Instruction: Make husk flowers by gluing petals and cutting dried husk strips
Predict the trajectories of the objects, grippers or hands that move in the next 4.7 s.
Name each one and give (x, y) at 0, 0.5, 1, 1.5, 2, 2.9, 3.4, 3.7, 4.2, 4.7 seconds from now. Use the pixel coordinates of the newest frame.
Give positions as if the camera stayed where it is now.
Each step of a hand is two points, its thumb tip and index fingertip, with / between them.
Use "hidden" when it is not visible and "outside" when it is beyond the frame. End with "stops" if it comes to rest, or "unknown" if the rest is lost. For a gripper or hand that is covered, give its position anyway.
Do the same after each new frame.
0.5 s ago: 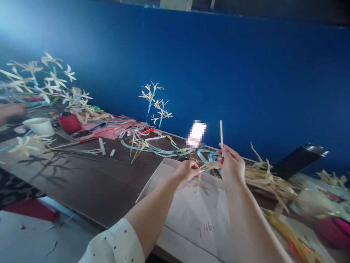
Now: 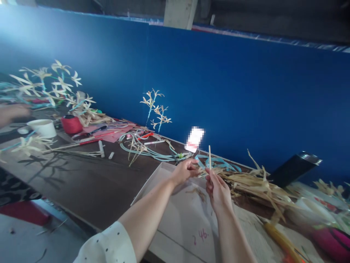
narrow pale husk strip: (210, 159) (221, 161) (228, 163) (225, 161) (206, 159) (200, 163) stops
left hand: (202, 173)/(199, 162) (203, 171)/(203, 169) (207, 179)/(205, 173) (203, 173)/(203, 174) (201, 167)/(201, 170) (202, 171)/(201, 174) (203, 172)/(201, 172) (201, 173)/(201, 170) (200, 168)/(199, 169) (202, 169)/(201, 172)
right hand: (211, 172)/(208, 170) (211, 172)/(213, 179) (216, 172)/(217, 180) (215, 171)/(214, 177) (208, 172)/(207, 166) (204, 173)/(201, 169) stops

